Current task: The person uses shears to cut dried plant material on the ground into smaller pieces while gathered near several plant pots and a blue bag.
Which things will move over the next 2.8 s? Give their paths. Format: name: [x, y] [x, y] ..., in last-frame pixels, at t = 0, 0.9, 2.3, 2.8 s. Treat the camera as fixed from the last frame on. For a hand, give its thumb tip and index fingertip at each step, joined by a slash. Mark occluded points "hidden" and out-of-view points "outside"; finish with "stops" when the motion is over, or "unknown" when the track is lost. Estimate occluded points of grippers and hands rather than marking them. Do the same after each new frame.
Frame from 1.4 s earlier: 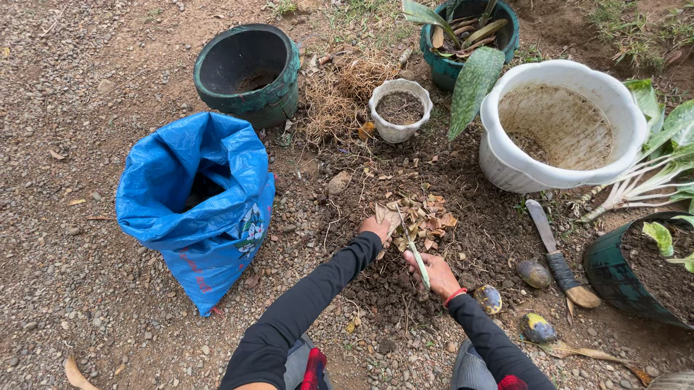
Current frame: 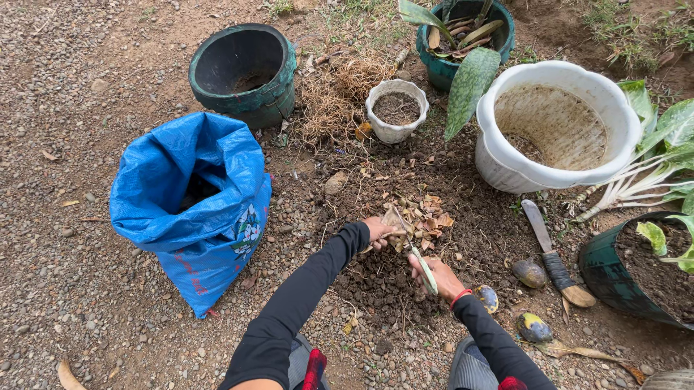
bunch of dried brown leaves: [393, 226] [390, 230] [391, 220] [385, 214]
left hand: [403, 225]/[402, 233] [394, 237]/[390, 241] [397, 208]/[390, 235] [391, 204]/[386, 213]

